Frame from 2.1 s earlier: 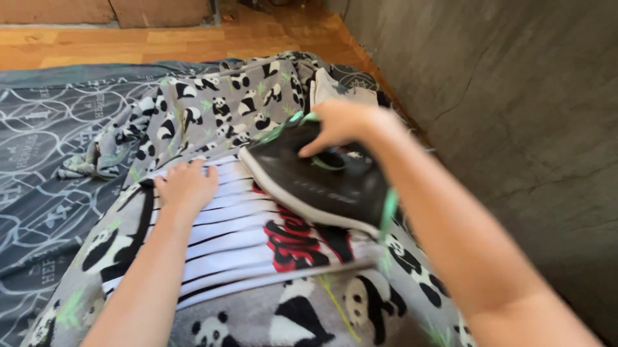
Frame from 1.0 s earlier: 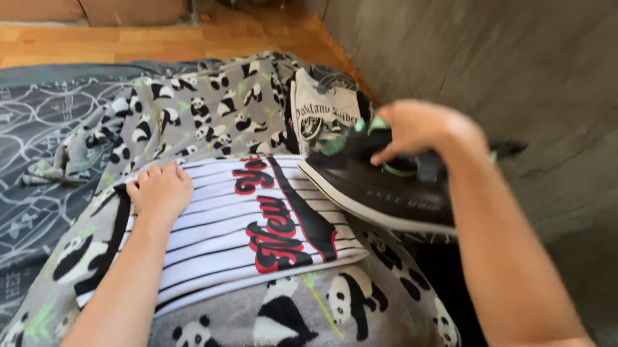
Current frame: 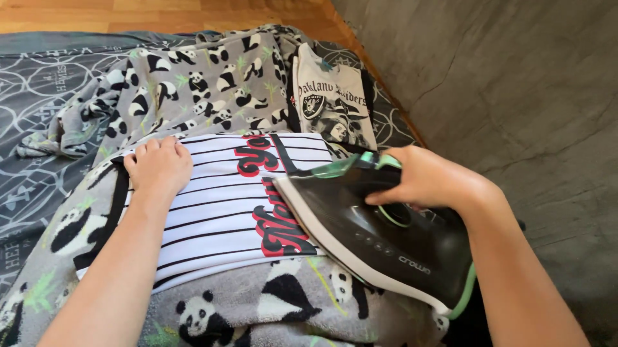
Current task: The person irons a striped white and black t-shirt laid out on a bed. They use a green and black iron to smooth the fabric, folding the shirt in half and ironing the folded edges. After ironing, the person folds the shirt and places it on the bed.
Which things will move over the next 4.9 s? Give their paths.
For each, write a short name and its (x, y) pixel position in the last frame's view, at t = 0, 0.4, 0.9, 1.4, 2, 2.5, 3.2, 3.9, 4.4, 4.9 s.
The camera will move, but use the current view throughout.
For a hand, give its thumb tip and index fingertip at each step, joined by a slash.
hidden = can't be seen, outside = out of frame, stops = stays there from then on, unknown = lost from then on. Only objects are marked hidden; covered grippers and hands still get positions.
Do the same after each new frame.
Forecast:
green and black iron: (379, 227) (400, 238) (397, 235) (421, 198) (372, 176) (427, 189) (279, 195) (237, 205) (290, 213) (382, 229)
left hand: (177, 148)/(172, 141) (176, 145)/(169, 138) (276, 143)/(265, 126) (269, 150)/(261, 135) (269, 153)/(261, 137) (257, 144)/(246, 136) (179, 141)/(162, 140) (176, 149)/(163, 143) (183, 145)/(162, 142) (181, 146)/(162, 143)
right hand: (365, 203)/(375, 184) (387, 207)/(406, 196) (382, 211)/(407, 183) (413, 165)/(437, 142) (363, 147)/(389, 150) (411, 165)/(431, 140) (277, 183)/(241, 132) (233, 191)/(201, 147) (289, 208)/(271, 156) (366, 211)/(366, 177)

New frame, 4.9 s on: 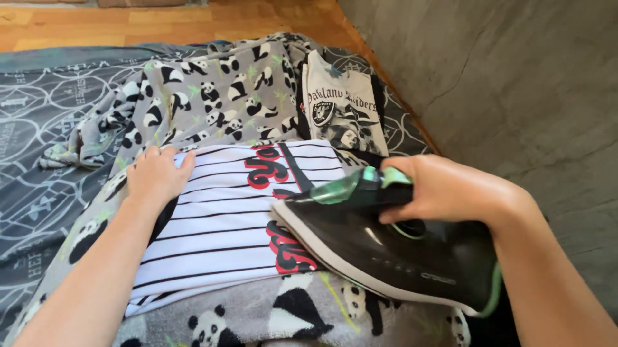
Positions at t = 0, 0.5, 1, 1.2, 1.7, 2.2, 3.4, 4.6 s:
green and black iron: (396, 243) (423, 249) (329, 153) (293, 158) (336, 163) (372, 176) (418, 177) (422, 257)
white and black striped t-shirt: (232, 217) (232, 217) (235, 219) (234, 223) (232, 219) (232, 215) (220, 220) (220, 220)
left hand: (192, 157)/(173, 155) (191, 141)/(174, 140) (156, 147)/(141, 151) (150, 152)/(136, 154) (145, 153)/(135, 159) (155, 153)/(136, 157) (284, 168)/(281, 150) (286, 169)/(284, 150)
right hand: (378, 224)/(377, 189) (405, 221)/(421, 206) (324, 134)/(321, 102) (279, 144)/(281, 113) (323, 138)/(353, 129) (363, 151)/(379, 145) (412, 151)/(425, 134) (414, 236)/(427, 222)

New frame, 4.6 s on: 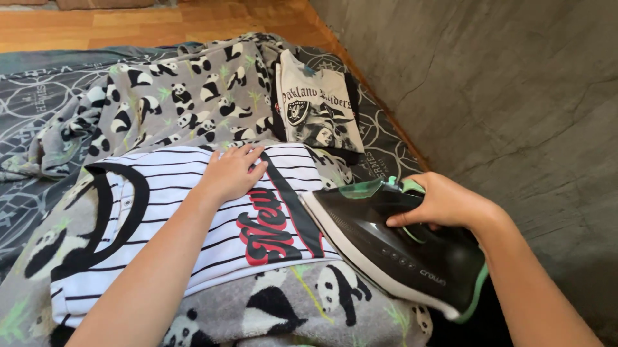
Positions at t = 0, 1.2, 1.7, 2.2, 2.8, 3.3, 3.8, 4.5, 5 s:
green and black iron: (398, 243) (381, 179) (342, 185) (337, 186) (399, 255) (398, 202) (205, 233) (232, 232) (276, 174)
white and black striped t-shirt: (198, 220) (198, 220) (198, 220) (198, 220) (198, 220) (198, 220) (135, 187) (187, 228) (187, 228)
left hand: (264, 166)/(261, 147) (261, 166)/(257, 147) (263, 159)/(256, 148) (270, 165)/(262, 149) (271, 164)/(264, 146) (115, 185)/(93, 172) (80, 251)/(66, 272) (98, 320)/(93, 299) (82, 269)/(87, 239)
right hand: (389, 224)/(401, 209) (372, 151)/(382, 118) (329, 148)/(350, 120) (316, 150)/(324, 112) (378, 209)/(389, 167) (379, 180)/(361, 123) (187, 220)/(150, 176) (224, 224)/(191, 187) (254, 161)/(246, 111)

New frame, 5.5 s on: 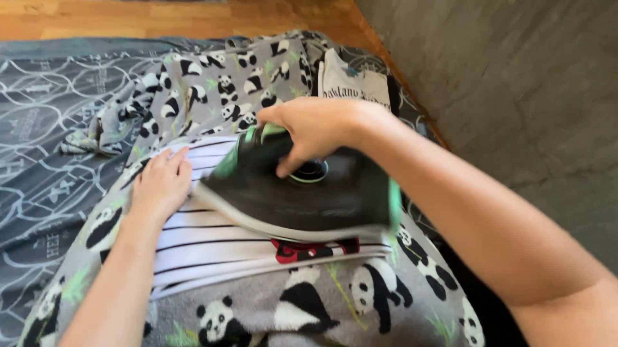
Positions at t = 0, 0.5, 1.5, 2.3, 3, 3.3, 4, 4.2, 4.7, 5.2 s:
green and black iron: (301, 188) (291, 213) (305, 177) (293, 219) (341, 221) (371, 218) (394, 220) (394, 216) (375, 183) (392, 194)
left hand: (188, 165)/(186, 150) (183, 166)/(181, 151) (180, 166)/(178, 150) (185, 166)/(183, 151) (185, 168)/(182, 152) (184, 167)/(181, 151) (268, 150)/(267, 134) (294, 169)/(291, 146) (287, 172)/(285, 151) (287, 175)/(283, 152)
right hand: (284, 177)/(266, 137) (302, 203)/(268, 168) (279, 148)/(289, 108) (271, 154)/(267, 129) (318, 169)/(320, 132) (355, 171)/(356, 130) (374, 176)/(376, 138) (380, 174)/(388, 138) (364, 151)/(372, 120) (384, 161)/(400, 137)

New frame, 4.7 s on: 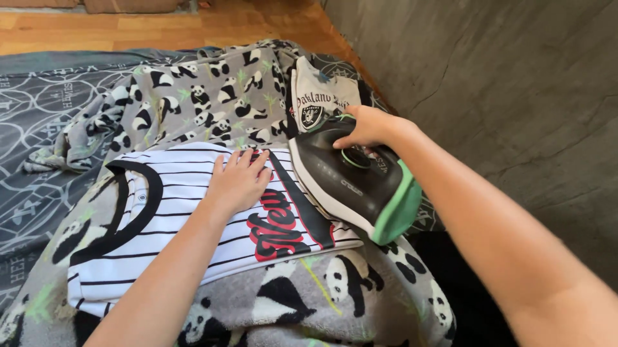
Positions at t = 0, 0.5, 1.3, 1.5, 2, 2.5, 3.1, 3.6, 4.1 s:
green and black iron: (352, 178) (369, 188) (376, 228) (383, 229) (362, 204) (387, 235) (400, 251) (359, 190) (393, 237)
right hand: (340, 148)/(347, 119) (360, 157)/(373, 134) (355, 189)/(367, 153) (362, 193)/(379, 169) (347, 168)/(361, 142) (369, 196)/(380, 166) (380, 213)/(392, 183) (349, 159)/(359, 127) (377, 198)/(380, 172)

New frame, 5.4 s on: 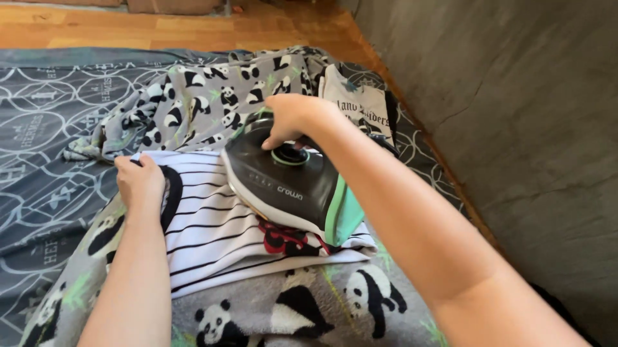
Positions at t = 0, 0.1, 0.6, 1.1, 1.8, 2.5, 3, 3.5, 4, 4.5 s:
green and black iron: (290, 178) (292, 178) (331, 184) (379, 192) (357, 175) (359, 178) (370, 187) (395, 211) (383, 264) (415, 268)
left hand: (142, 155)/(130, 162) (142, 155)/(130, 162) (141, 157)/(131, 165) (142, 158)/(129, 165) (143, 159)/(131, 165) (230, 154)/(216, 149) (222, 153)/(214, 149) stops
right hand: (268, 150)/(268, 107) (271, 151)/(270, 107) (311, 152)/(319, 120) (369, 162)/(375, 137) (342, 151)/(370, 127) (342, 155)/(370, 130) (354, 158)/(389, 153) (376, 183)/(385, 137) (373, 229)/(400, 189) (404, 234)/(427, 201)

